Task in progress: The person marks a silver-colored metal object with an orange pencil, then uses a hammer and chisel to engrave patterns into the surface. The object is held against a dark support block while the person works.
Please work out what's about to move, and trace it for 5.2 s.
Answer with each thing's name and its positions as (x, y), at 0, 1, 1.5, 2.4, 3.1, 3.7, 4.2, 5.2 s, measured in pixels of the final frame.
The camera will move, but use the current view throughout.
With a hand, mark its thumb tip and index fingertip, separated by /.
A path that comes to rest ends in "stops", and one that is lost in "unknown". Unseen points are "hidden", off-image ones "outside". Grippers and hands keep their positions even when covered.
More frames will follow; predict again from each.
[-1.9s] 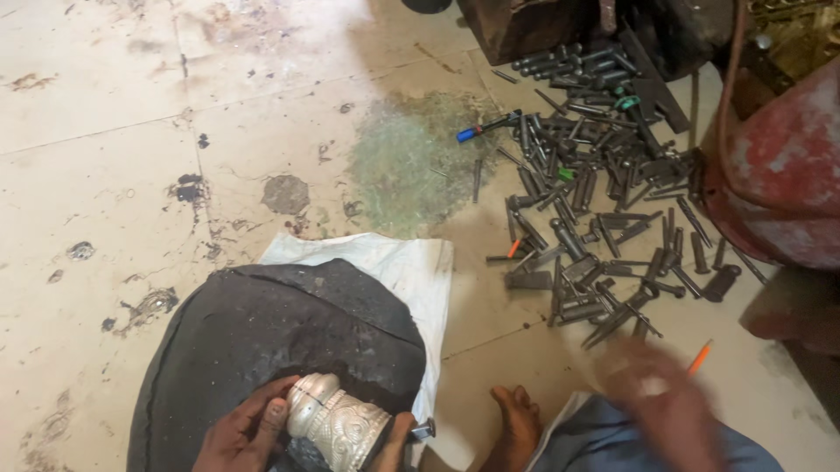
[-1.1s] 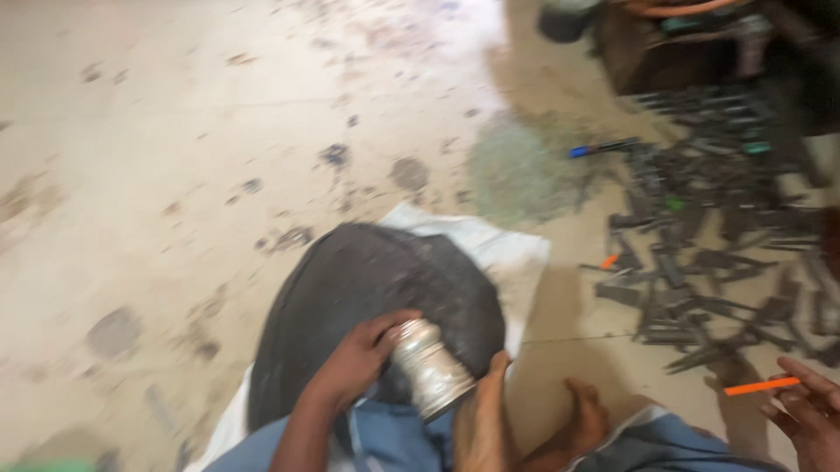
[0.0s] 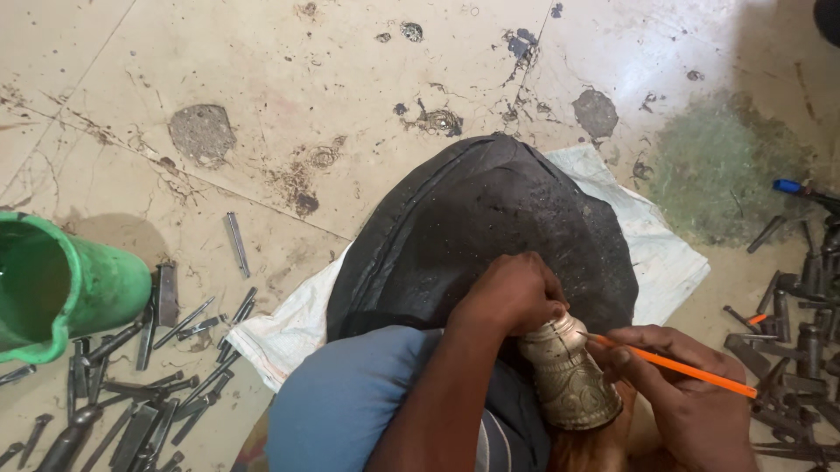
embossed silver metal ornament: (567, 371) (575, 359) (572, 360) (570, 360) (569, 359) (570, 355) (575, 347) (580, 354)
long orange pencil: (672, 364) (651, 350) (651, 351) (650, 360) (657, 366) (662, 361) (643, 363) (693, 344)
left hand: (557, 314)/(563, 304) (568, 295)/(564, 290) (564, 295)/(556, 290) (564, 295)/(550, 291) (563, 293)/(555, 290) (577, 289)/(570, 281) (619, 271)/(602, 273) (615, 290)/(598, 281)
right hand: (628, 351)/(620, 337) (606, 339)/(605, 330) (604, 343)/(603, 334) (604, 350)/(598, 336) (611, 347)/(612, 332) (612, 347)/(611, 305) (610, 349)/(611, 327) (637, 338)/(632, 323)

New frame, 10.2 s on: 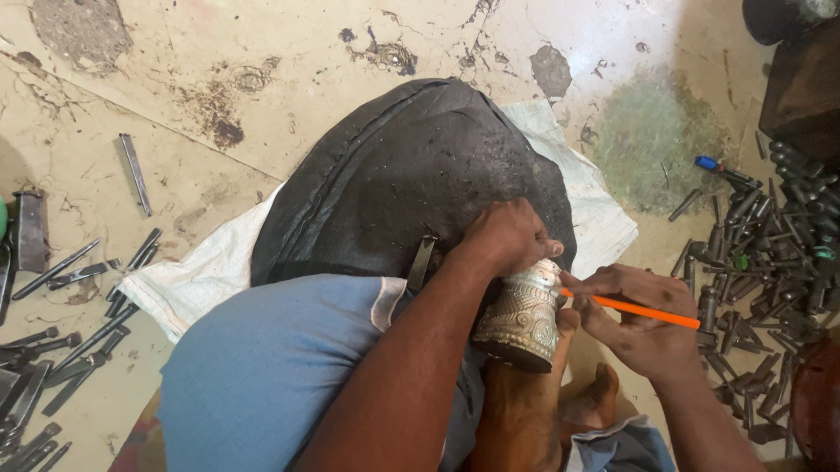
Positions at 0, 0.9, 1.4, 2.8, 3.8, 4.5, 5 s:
embossed silver metal ornament: (521, 315) (511, 334) (481, 353) (476, 339) (474, 341) (474, 345) (477, 347)
long orange pencil: (626, 307) (581, 355) (517, 349) (563, 382) (569, 362) (569, 331) (579, 326)
left hand: (560, 252)/(539, 248) (560, 276)/(549, 265) (544, 305)/(524, 313) (495, 267)/(483, 298) (489, 273)/(482, 304) (510, 277)/(497, 305) (515, 279)/(495, 299)
right hand: (578, 298)/(576, 289) (529, 367)/(564, 303) (507, 378)/(519, 315) (536, 365)/(528, 343) (542, 352)/(536, 330) (536, 343)/(522, 321) (542, 338)/(530, 323)

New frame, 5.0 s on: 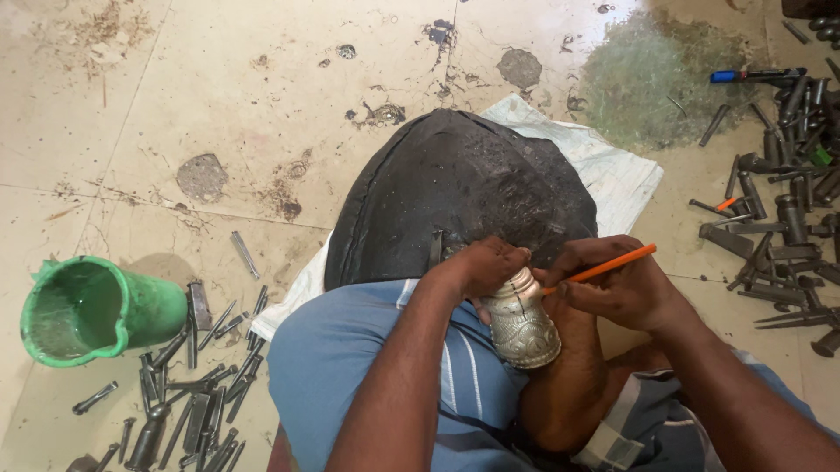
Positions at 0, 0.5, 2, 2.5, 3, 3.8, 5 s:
embossed silver metal ornament: (520, 319) (521, 319) (504, 311) (502, 312) (501, 312) (503, 313) (510, 315)
long orange pencil: (597, 270) (597, 274) (586, 330) (580, 330) (576, 334) (580, 330) (610, 318)
left hand: (529, 249)/(527, 275) (528, 249)/(527, 275) (507, 241)/(506, 270) stops
right hand: (567, 292)/(552, 281) (568, 295)/(557, 285) (555, 320)/(555, 302) (548, 327)/(547, 305) (542, 328)/(542, 308) (549, 324)/(546, 302) (590, 308)/(578, 288)

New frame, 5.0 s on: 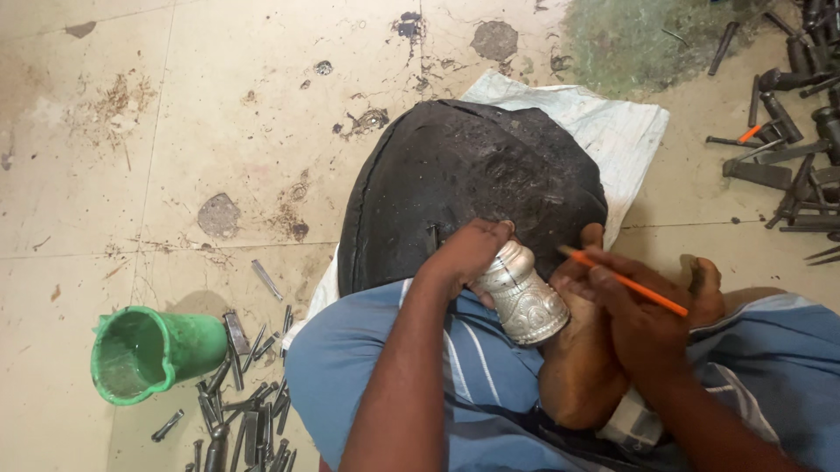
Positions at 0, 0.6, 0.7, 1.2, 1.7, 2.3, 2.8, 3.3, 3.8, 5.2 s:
long orange pencil: (623, 281) (621, 282) (618, 286) (599, 300) (608, 304) (589, 226) (591, 218) (597, 216) (592, 221) (604, 293)
left hand: (510, 223)/(517, 253) (515, 218)/(525, 251) (514, 218)/(524, 251) (510, 220)/(519, 253) (509, 221)/(518, 253) (524, 218)/(526, 238) (532, 216)/(536, 242) (532, 215)/(535, 237) (532, 216)/(532, 240) (512, 223)/(520, 257)
right hand: (601, 274)/(586, 255) (601, 272)/(584, 248) (600, 275)/(578, 254) (563, 290)/(560, 278) (570, 294)/(565, 289) (558, 252)/(541, 241) (566, 250)/(548, 240) (576, 254)/(561, 247) (565, 257)/(552, 251) (568, 286)/(561, 275)

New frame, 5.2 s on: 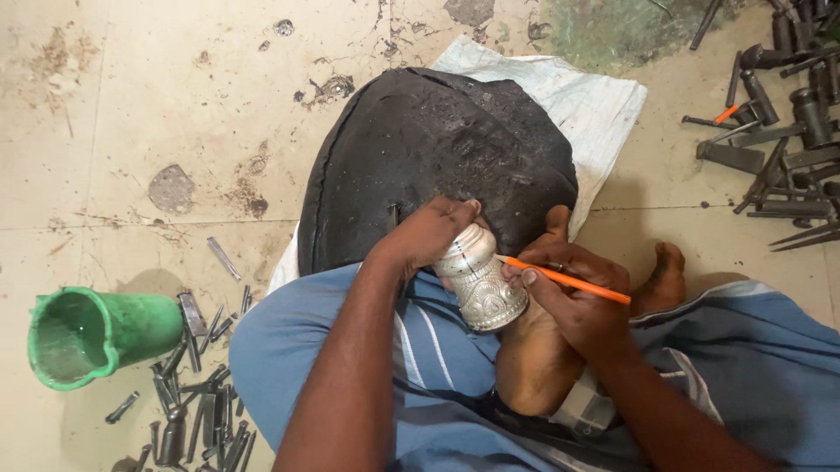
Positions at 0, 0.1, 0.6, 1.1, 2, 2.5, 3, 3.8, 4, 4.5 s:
embossed silver metal ornament: (480, 279) (478, 279) (473, 279) (471, 280) (472, 279) (473, 279) (475, 278) (483, 279) (489, 275) (495, 265)
long orange pencil: (564, 279) (560, 276) (550, 283) (548, 286) (548, 285) (548, 283) (551, 281) (599, 252) (578, 258) (543, 278)
left hand: (477, 204)/(486, 239) (475, 204)/(483, 240) (472, 204)/(482, 242) (472, 205)/(482, 242) (472, 204)/(483, 241) (471, 204)/(481, 241) (471, 203)/(482, 241) (479, 202)/(487, 237) (486, 198)/(495, 230) (475, 180)/(482, 215)
right hand: (529, 271)/(523, 260) (525, 272)/(521, 261) (513, 281)/(513, 265) (513, 284)/(509, 268) (510, 285)/(509, 269) (513, 283)/(513, 264) (517, 282)/(513, 264) (569, 239)/(553, 221) (554, 246)/(540, 225) (495, 314)/(518, 238)

